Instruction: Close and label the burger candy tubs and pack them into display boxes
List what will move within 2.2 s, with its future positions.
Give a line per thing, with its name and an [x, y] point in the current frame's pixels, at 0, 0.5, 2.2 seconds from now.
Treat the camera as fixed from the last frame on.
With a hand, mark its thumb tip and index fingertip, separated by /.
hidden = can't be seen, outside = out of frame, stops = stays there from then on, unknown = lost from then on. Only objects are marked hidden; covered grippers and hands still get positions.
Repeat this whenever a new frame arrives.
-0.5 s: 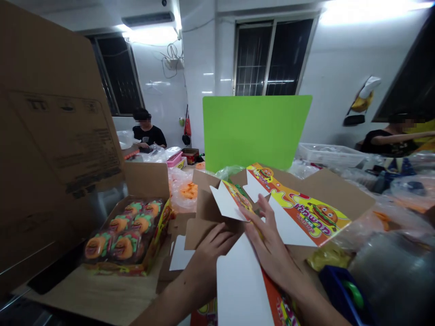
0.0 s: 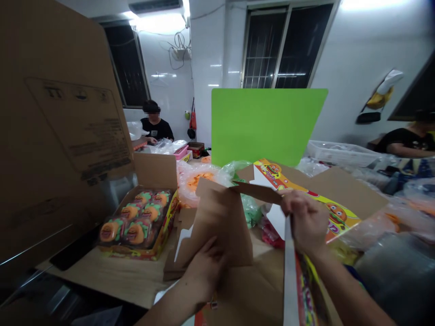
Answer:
burger-print cardboard display box: [255, 254] [257, 244] [237, 253]
left hand: [227, 266]/[236, 259] [200, 226]/[190, 201] unknown
right hand: [290, 201]/[287, 220] [281, 158]/[292, 188] [209, 213]/[211, 199]

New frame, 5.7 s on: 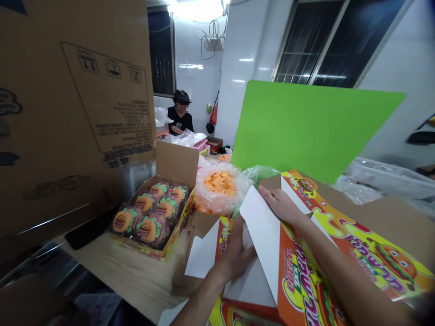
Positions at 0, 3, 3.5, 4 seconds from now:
burger-print cardboard display box: [279, 263] [278, 305] [287, 268] [293, 237]
right hand: [258, 187]/[265, 208] outside/[319, 280] outside/[386, 252] [380, 299]/[361, 274]

